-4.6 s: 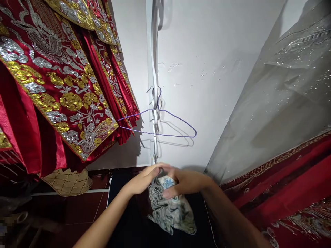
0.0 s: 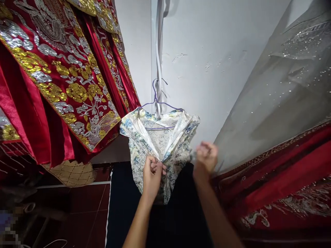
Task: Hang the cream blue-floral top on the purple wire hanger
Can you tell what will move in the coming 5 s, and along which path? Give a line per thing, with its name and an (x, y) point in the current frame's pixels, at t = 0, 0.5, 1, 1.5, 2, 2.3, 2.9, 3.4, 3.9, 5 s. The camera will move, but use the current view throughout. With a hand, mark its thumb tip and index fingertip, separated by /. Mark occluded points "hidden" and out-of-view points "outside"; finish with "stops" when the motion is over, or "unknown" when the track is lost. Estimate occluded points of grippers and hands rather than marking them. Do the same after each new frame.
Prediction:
cream blue-floral top: (159, 153) (160, 146) (166, 147) (165, 150) (166, 149) (173, 146) (155, 151) (144, 163) (153, 184) (166, 158)
purple wire hanger: (158, 114) (161, 101) (161, 101) (161, 101) (161, 101) (170, 115) (157, 115) (164, 115) (166, 114) (166, 114)
left hand: (162, 163)/(156, 165) (167, 151)/(157, 151) (157, 113)/(145, 112) (161, 121)/(153, 120) (159, 134)/(159, 129) (155, 137)/(153, 126) (123, 121)/(121, 118) (124, 130)/(120, 128) (173, 180)/(169, 182) (137, 156)/(134, 162)

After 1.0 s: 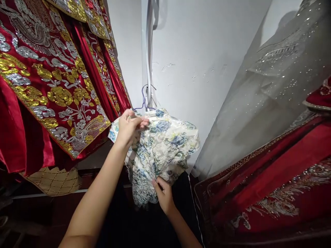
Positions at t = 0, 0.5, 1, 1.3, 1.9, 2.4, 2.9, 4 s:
cream blue-floral top: (154, 153) (152, 156) (153, 155) (159, 152) (144, 157) (132, 169) (139, 192) (154, 164)
purple wire hanger: (145, 107) (145, 107) (145, 107) (154, 122) (145, 121) (148, 122) stops
left hand: (145, 120)/(133, 118) (149, 127)/(141, 126) (147, 140)/(148, 135) (143, 142)/(142, 131) (112, 126)/(110, 123) (112, 135)/(108, 134) (159, 187)/(155, 189) (125, 162)/(122, 169)
right hand: (153, 184)/(158, 193) (153, 128)/(150, 127) (154, 113)/(152, 118) (211, 106)/(205, 112) (177, 146)/(182, 147) (153, 163)/(155, 167) (143, 155)/(146, 171) (167, 132)/(172, 137)

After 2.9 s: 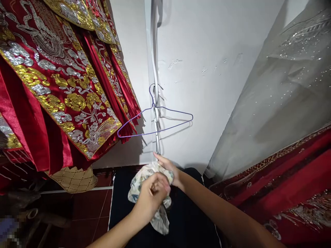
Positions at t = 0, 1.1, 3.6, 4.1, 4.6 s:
cream blue-floral top: (151, 192) (165, 163) (145, 195) (156, 148) (154, 155)
purple wire hanger: (155, 121) (155, 121) (153, 149) (156, 108) (159, 122)
left hand: (171, 187)/(167, 189) (136, 162)/(133, 168) (173, 148)/(171, 132) (141, 151)/(140, 146) (142, 165)/(147, 162)
right hand: (153, 154)/(157, 171) (177, 130)/(182, 136) (169, 158)/(169, 133) (177, 127)/(184, 102) (162, 168)/(160, 177)

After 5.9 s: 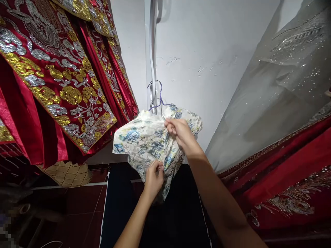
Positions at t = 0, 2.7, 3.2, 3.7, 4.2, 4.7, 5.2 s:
cream blue-floral top: (156, 149) (153, 163) (151, 163) (161, 157) (161, 152) (162, 158) (125, 180)
purple wire hanger: (159, 106) (159, 106) (166, 121) (154, 112) (157, 111) (163, 107) (133, 134)
left hand: (164, 167)/(165, 169) (121, 151)/(115, 153) (128, 122)/(135, 111) (125, 116)/(129, 117) (124, 118)/(118, 126) (142, 116)/(149, 114) (134, 147)/(133, 151)
right hand: (167, 120)/(167, 126) (174, 134)/(177, 140) (173, 142)/(168, 139) (193, 123)/(190, 125) (208, 117)/(195, 126) (200, 146)/(198, 150) (174, 135)/(175, 121)

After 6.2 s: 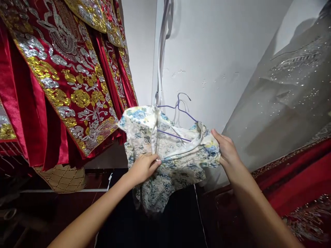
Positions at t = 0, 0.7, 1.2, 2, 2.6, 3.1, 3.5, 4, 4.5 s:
cream blue-floral top: (163, 158) (154, 153) (153, 162) (157, 161) (154, 162) (157, 162) (156, 161) (160, 157) (157, 163)
purple wire hanger: (175, 123) (154, 111) (154, 125) stops
left hand: (160, 161)/(159, 164) (153, 156)/(152, 160) (154, 174)/(154, 181) (157, 176)/(158, 174) (156, 177)/(153, 176) (158, 178)/(155, 188) (158, 169)/(159, 172) (159, 121)/(160, 124) (162, 130)/(162, 134)
right hand: (210, 130)/(204, 136) (193, 112)/(191, 119) (193, 148)/(200, 146) (156, 187)/(161, 192) (155, 187)/(159, 190) (155, 194)/(161, 196) (156, 190)/(163, 193) (166, 197)/(172, 197) (165, 129)/(161, 122)

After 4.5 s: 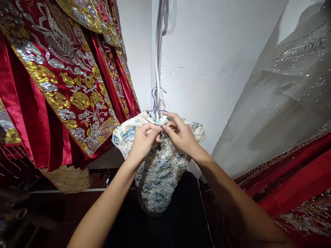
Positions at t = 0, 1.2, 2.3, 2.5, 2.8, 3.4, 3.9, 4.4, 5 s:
cream blue-floral top: (158, 160) (156, 172) (168, 174) (159, 174) (159, 166) (158, 161) (161, 159) (158, 160) (148, 187)
purple wire hanger: (156, 110) (170, 118) (162, 124) (162, 124) (162, 124) (158, 122) (158, 116) (152, 115) (130, 131)
left hand: (162, 128)/(162, 132) (132, 139)/(134, 139) (141, 183)/(134, 186) (131, 167)/(126, 173) (124, 143)/(126, 144) (132, 126)/(134, 129) (122, 116)/(118, 122) (127, 117)/(120, 129) (140, 121)/(143, 128)
right hand: (165, 126)/(161, 120) (185, 158)/(181, 153) (179, 142)/(172, 137) (173, 137)/(167, 133) (177, 138)/(177, 142) (192, 133)/(194, 112) (200, 126)/(196, 129) (198, 125)/(186, 126) (163, 163)/(160, 135)

